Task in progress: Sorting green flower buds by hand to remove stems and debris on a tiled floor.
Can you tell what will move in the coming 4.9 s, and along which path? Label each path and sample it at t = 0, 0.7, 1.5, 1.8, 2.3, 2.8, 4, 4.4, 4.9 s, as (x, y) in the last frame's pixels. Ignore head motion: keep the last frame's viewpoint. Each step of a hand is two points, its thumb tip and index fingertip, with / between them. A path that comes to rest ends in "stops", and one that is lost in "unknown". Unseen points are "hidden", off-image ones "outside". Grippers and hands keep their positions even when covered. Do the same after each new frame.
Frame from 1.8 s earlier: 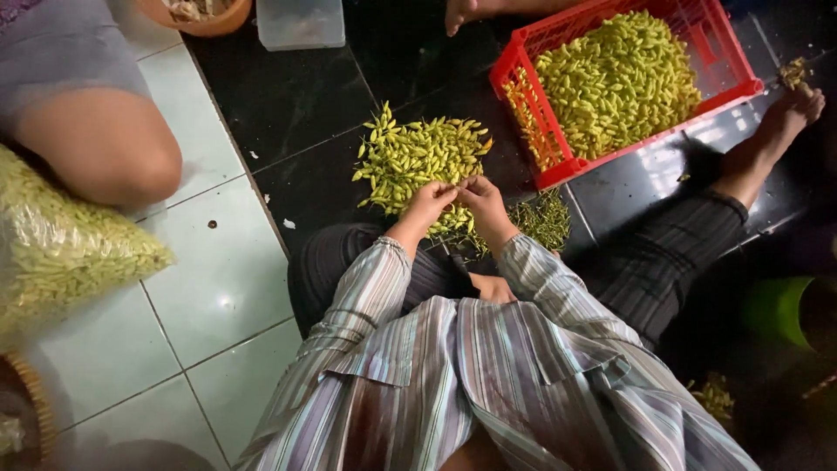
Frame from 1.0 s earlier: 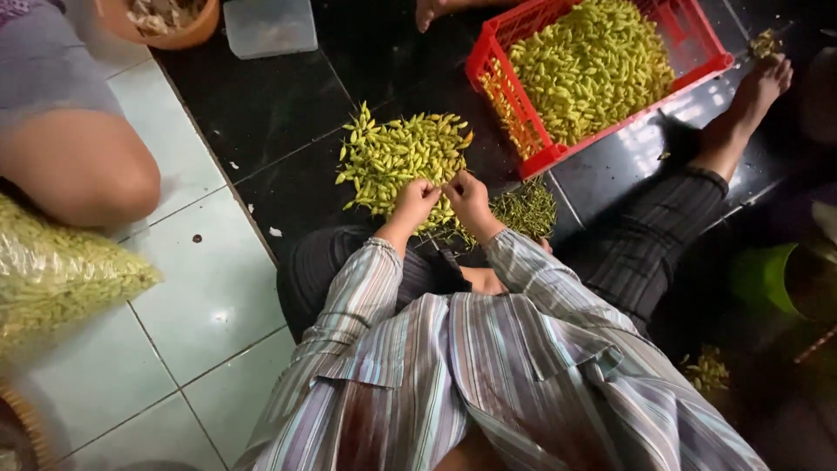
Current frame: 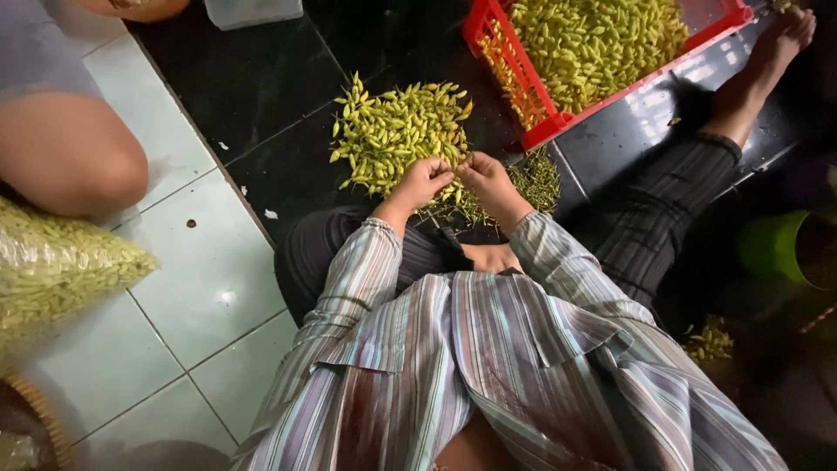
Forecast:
handful of green buds: (445, 173) (444, 182) (424, 168) (424, 166) (426, 161) (419, 161) (421, 171) (423, 169) (423, 178)
left hand: (452, 176)/(451, 175) (454, 176)/(450, 185) (424, 154)/(432, 157) (427, 151)/(433, 155) (439, 160)/(437, 163) (424, 146)/(428, 151) (424, 153)/(429, 159) (428, 152)/(430, 156) (432, 159)/(429, 163)
right hand: (457, 169)/(461, 173) (457, 169)/(463, 175) (470, 152)/(468, 147) (463, 155)/(463, 147) (437, 147)/(445, 155) (474, 156)/(479, 155) (445, 144)/(454, 136) (445, 144)/(447, 135) (437, 180)/(437, 172)

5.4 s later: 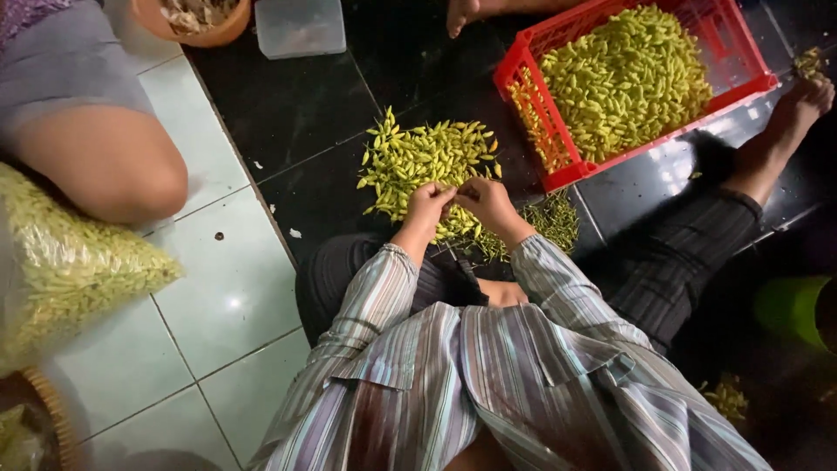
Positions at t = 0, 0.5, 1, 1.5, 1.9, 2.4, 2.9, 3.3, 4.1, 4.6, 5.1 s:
orange bud: (493, 147) (493, 147) (493, 147) (493, 147) (493, 147) (493, 147) (493, 147) (493, 147) hidden hidden (448, 184)
left hand: (454, 186)/(449, 192) (452, 182)/(448, 191) (431, 175)/(434, 176) (452, 182)/(454, 186) (461, 185)/(456, 192) (450, 168)/(457, 171) (459, 175)/(457, 182) (463, 181)/(457, 188) (448, 173)/(448, 173) (466, 185)/(462, 185) (450, 171)/(449, 171)
right hand: (455, 199)/(459, 194) (471, 193)/(473, 192) (485, 155)/(496, 149) (473, 169)/(475, 174) (464, 181)/(471, 188) (497, 151)/(498, 142) (466, 184)/(469, 177) (470, 182)/(474, 182) (503, 146)/(509, 145) (472, 195)/(476, 194) (508, 179)/(510, 174)

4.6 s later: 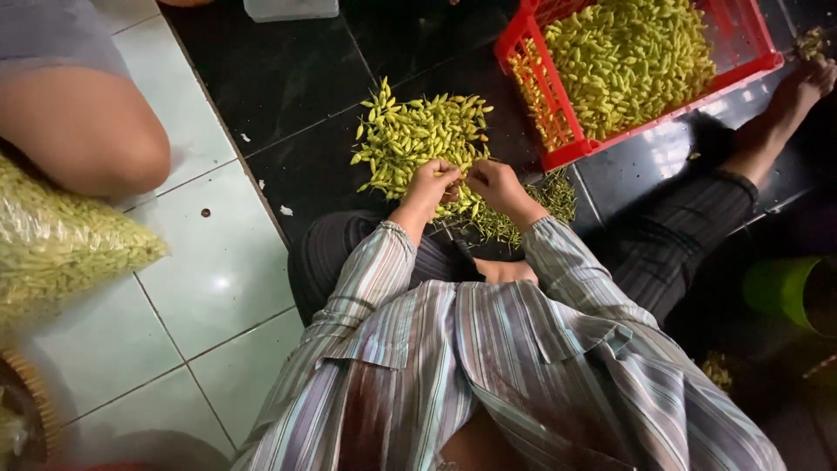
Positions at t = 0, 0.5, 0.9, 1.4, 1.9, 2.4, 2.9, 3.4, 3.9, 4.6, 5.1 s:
handful of green buds: (450, 183) (439, 169) (442, 168) (451, 177) (448, 174) (449, 170) (453, 177) (451, 177) (445, 174) (454, 181) (453, 184)
orange bud: hidden (441, 168) (449, 165) (457, 185) (452, 175) (451, 172) hidden hidden hidden hidden hidden
left hand: (459, 168)/(455, 169) (442, 153)/(442, 153) (443, 161)/(448, 151) (464, 167)/(462, 167) (457, 159)/(453, 164) (453, 155)/(452, 154) (463, 163)/(458, 164) (462, 162)/(455, 171) (451, 156)/(450, 160) (461, 160)/(459, 170) (462, 164)/(458, 172)
right hand: (465, 180)/(469, 178) (502, 162)/(504, 158) (497, 152)/(496, 139) (469, 184)/(475, 178) (504, 171)/(514, 170) (495, 160)/(498, 155) (465, 176)/(466, 167) (469, 160)/(477, 164) (507, 173)/(506, 166) (469, 176)/(474, 168) (468, 172)/(473, 173)

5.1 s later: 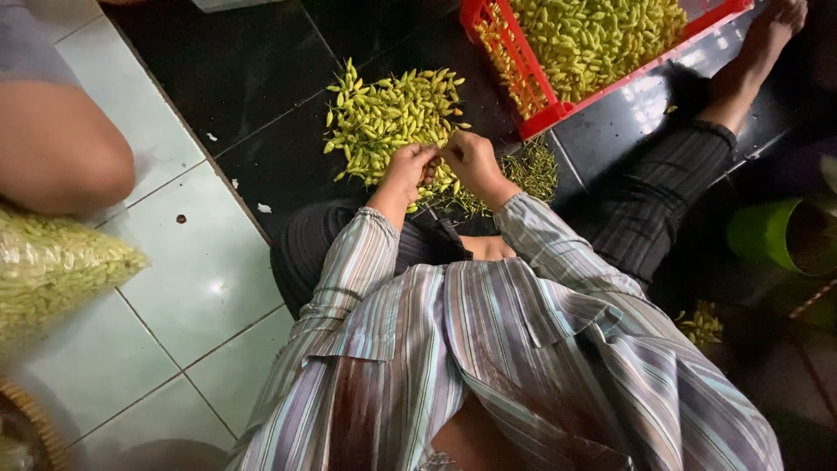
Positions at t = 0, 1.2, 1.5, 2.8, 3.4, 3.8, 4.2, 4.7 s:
handful of green buds: hidden hidden hidden hidden (409, 135) (419, 148) (432, 163) (435, 166)
left hand: (436, 142)/(434, 151) (466, 49)/(472, 47) (352, 119)/(362, 117) (356, 106)/(364, 109) (410, 137)/(412, 129) (424, 145)/(423, 146) (433, 166)/(437, 165) (435, 169)/(426, 178)
right hand: (443, 150)/(448, 150) (499, 197)/(500, 187) (474, 183)/(467, 164) (419, 102)/(428, 96) (431, 129)/(432, 124) (423, 151)/(427, 141) (433, 161)/(439, 159) (436, 162)/(443, 163)

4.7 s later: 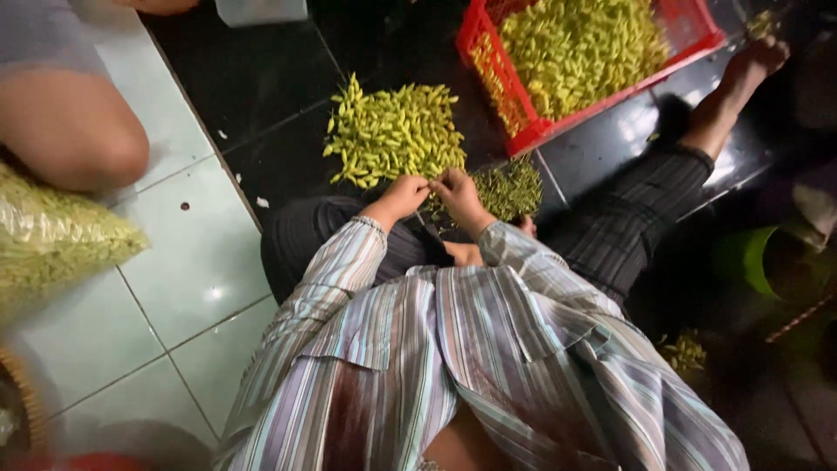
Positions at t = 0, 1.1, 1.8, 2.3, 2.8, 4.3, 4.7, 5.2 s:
handful of green buds: (428, 187) (407, 159) (416, 157) (419, 161) (408, 161) (409, 172) (412, 184) (412, 182)
left hand: (428, 190)/(418, 199) (407, 154)/(416, 156) (422, 152)/(425, 153) (430, 157)/(428, 162) (414, 145)/(422, 151) (417, 156)/(420, 159) (421, 170)/(417, 175) (421, 175)/(418, 178)
right hand: (429, 183)/(436, 185) (438, 156)/(441, 146) (428, 147)/(427, 145) (453, 136)/(456, 140) (448, 161)/(448, 147) (455, 184)/(461, 184) (438, 176)/(438, 172) (427, 171)/(428, 177)

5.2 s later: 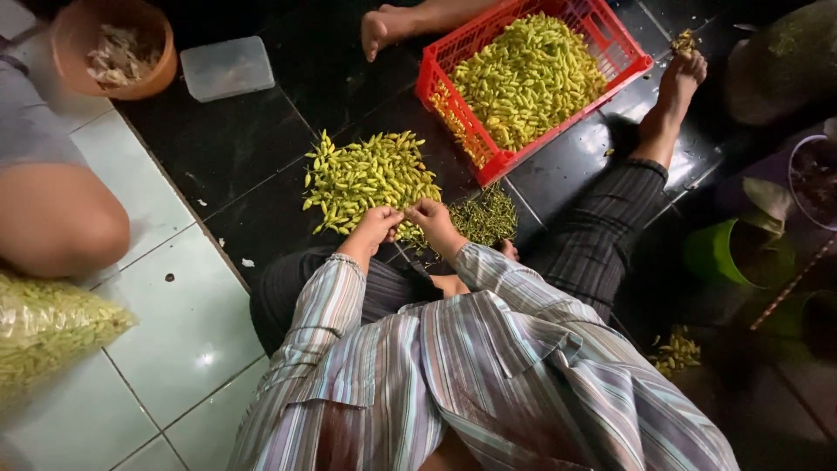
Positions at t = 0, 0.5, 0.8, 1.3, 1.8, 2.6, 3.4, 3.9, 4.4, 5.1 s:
handful of green buds: (396, 221) (395, 224) (397, 223) (397, 221) (402, 202) (388, 196) (393, 207) stops
left hand: (404, 213)/(401, 217) (402, 214)/(401, 218) (400, 214)/(403, 214) (401, 209)/(404, 210) (406, 191)/(408, 192) (391, 185)/(391, 189) (398, 195)/(399, 197) (407, 200)/(405, 201) (393, 191)/(400, 185) (405, 191)/(402, 199)
right hand: (408, 210)/(409, 216) (445, 219)/(444, 210) (429, 211)/(436, 198) (417, 201)/(421, 196) (413, 183)/(412, 182) (437, 196)/(439, 197) (415, 205)/(417, 202) (413, 207)/(417, 204) (434, 209)/(429, 201) (410, 201)/(412, 196)

